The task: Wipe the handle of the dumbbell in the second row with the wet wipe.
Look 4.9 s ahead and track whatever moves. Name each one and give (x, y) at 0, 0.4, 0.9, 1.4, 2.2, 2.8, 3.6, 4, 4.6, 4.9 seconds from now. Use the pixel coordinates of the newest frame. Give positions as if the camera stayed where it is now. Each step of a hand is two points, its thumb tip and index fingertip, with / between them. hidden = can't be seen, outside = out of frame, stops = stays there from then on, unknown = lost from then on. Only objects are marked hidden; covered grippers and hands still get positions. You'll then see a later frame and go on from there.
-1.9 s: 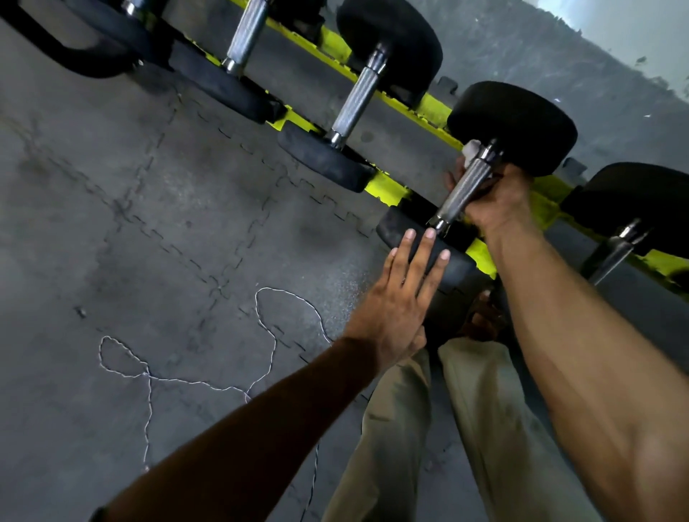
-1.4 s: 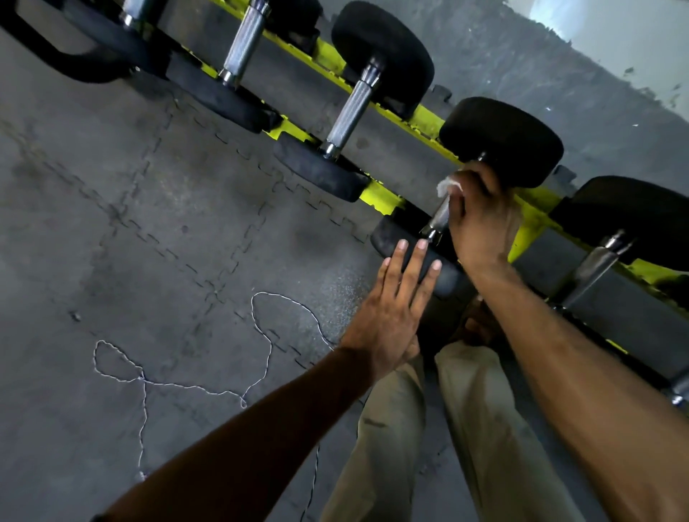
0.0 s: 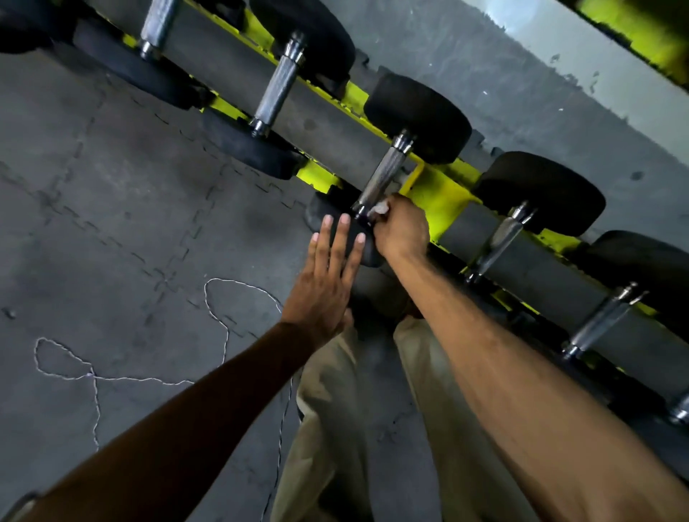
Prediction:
white wet wipe: (379, 209) (388, 140) (391, 160) (362, 175) (488, 233) (478, 278) (506, 220) (520, 236) (461, 267) hidden
left hand: (357, 302)/(353, 229) (351, 297)/(355, 230) (340, 297)/(353, 232) (342, 300)/(355, 233) (445, 346)/(466, 275) (466, 373)/(467, 283) (467, 366)/(463, 283) (469, 370)/(461, 283) (467, 369)/(464, 283) (460, 370)/(463, 285)
right hand: (376, 212)/(381, 214) (408, 158)/(395, 148) (401, 175)/(399, 159) (375, 181)/(372, 177) (521, 251)/(493, 231) (487, 279)/(491, 275) (514, 240)/(506, 223) (517, 235)/(525, 234) (475, 268)/(475, 263) (464, 267)/(468, 268)

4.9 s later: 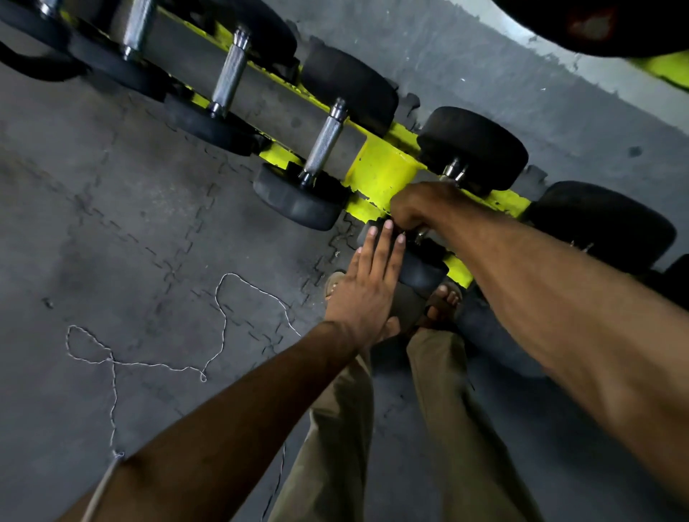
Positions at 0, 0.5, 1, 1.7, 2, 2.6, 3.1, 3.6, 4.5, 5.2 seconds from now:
white wet wipe: hidden hidden hidden (435, 230) (434, 167) (444, 193) (417, 196) (396, 232) (445, 209) (438, 192)
left hand: (400, 325)/(391, 236) (393, 322)/(390, 235) (392, 324)/(391, 234) (398, 325)/(390, 234) (399, 310)/(390, 234) (394, 300)/(390, 232) (397, 304)/(391, 232) stops
right hand: (404, 225)/(411, 228) (404, 228)/(414, 234) (401, 225)/(412, 235) (427, 242)/(416, 237) (450, 183)/(441, 170) (458, 200)/(457, 185) (431, 216)/(424, 214) (409, 231)/(413, 236) (444, 203)/(437, 202) (450, 194)/(446, 192)

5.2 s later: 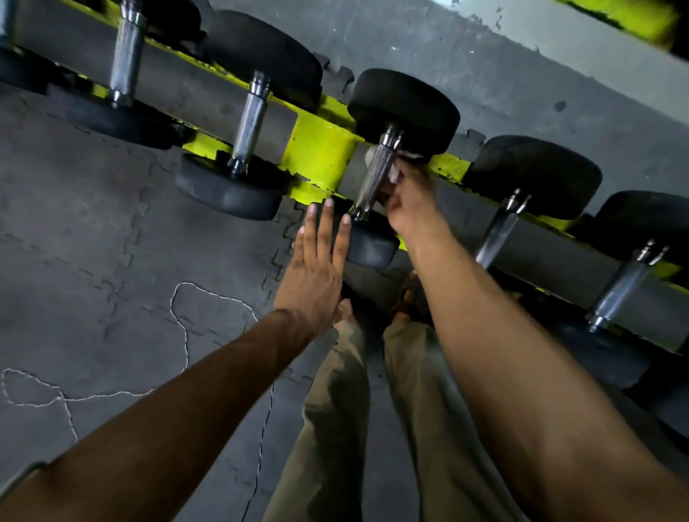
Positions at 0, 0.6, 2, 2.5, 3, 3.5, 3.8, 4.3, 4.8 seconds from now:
white wet wipe: (379, 161) (346, 209) (390, 160) (349, 203) (364, 186) (348, 195) (361, 198) (381, 204) (376, 141)
left hand: (353, 286)/(334, 211) (353, 287)/(333, 211) (353, 302)/(352, 230) (357, 302)/(352, 229) (354, 303)/(352, 226) (361, 308)/(353, 226) stops
right hand: (391, 162)/(387, 160) (359, 203)/(359, 199) (399, 153)/(400, 159) (368, 199)/(362, 193) (392, 185)/(368, 172) (352, 189)/(353, 179) (357, 205)/(364, 209) (383, 211)/(380, 212) (391, 150)/(396, 150)

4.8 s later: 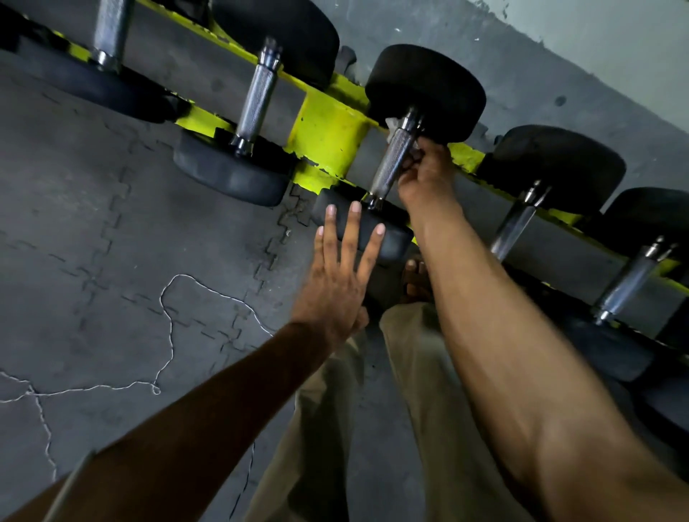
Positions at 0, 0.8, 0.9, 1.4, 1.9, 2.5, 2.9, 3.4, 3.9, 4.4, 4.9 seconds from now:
white wet wipe: (394, 128) (378, 166) (375, 171) (365, 196) (407, 155) (384, 137) (382, 133) hidden hidden hidden hidden
left hand: (369, 304)/(370, 220) (372, 291)/(369, 218) (372, 286)/(369, 216) (370, 293)/(371, 218) (376, 305)/(371, 221) (374, 301)/(370, 223) (374, 303)/(369, 219) (373, 300)/(370, 219) (371, 298)/(369, 217) stops
right hand: (409, 139)/(414, 138) (371, 183)/(370, 182) (365, 184)/(361, 181) (378, 193)/(376, 195) (398, 165)/(407, 171) (404, 150)/(411, 144) (406, 160)/(391, 139) (367, 189)/(366, 188) (402, 158)/(396, 154) (372, 188)/(370, 190) (366, 190)/(379, 193)

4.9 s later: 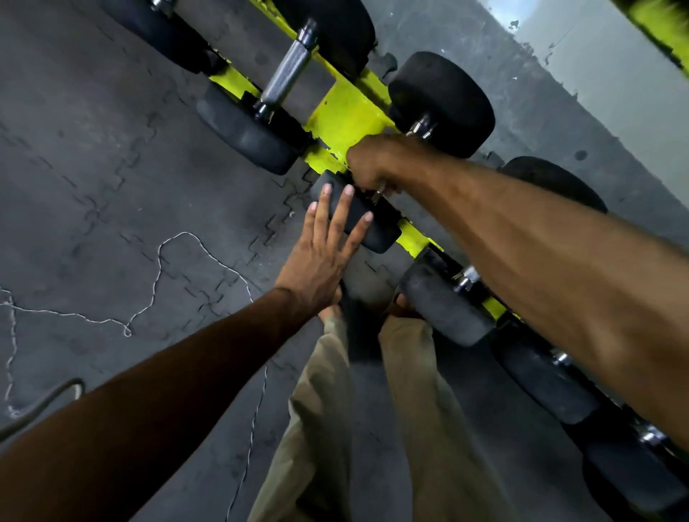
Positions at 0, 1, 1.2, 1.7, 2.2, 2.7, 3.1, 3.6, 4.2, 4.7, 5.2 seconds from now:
white wet wipe: hidden (402, 132) (413, 166) (400, 134) (383, 147) (371, 163) (363, 175) (385, 143) (401, 138) (402, 142) (413, 159)
right hand: (365, 181)/(376, 186) (412, 156)/(405, 136) (416, 153)/(418, 151) (420, 161)/(412, 140) (394, 153)/(390, 153) (368, 182)/(368, 184) (367, 181)/(371, 175) (384, 147)/(399, 159) (402, 155)/(401, 154) (406, 159)/(405, 155) (416, 151)/(412, 137)

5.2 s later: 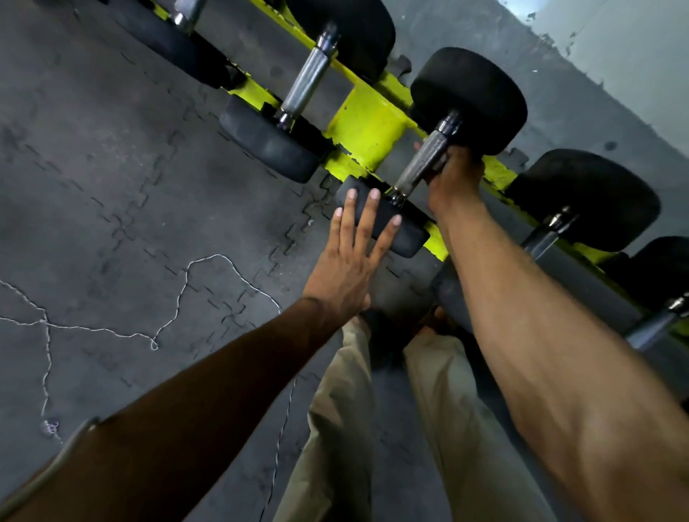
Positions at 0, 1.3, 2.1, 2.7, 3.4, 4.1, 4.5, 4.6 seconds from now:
white wet wipe: (441, 159) hidden (514, 284) (507, 254) (504, 278) hidden hidden hidden
left hand: (371, 285)/(391, 210) (469, 370)/(512, 306) (468, 380)/(504, 304) (465, 374)/(507, 302) stops
right hand: (444, 150)/(440, 137) (501, 295)/(498, 294) (514, 295)/(515, 292) (528, 278)/(510, 256) (511, 286)/(515, 285) (494, 279)/(494, 276) (485, 277)/(487, 276) (486, 278)/(490, 276)

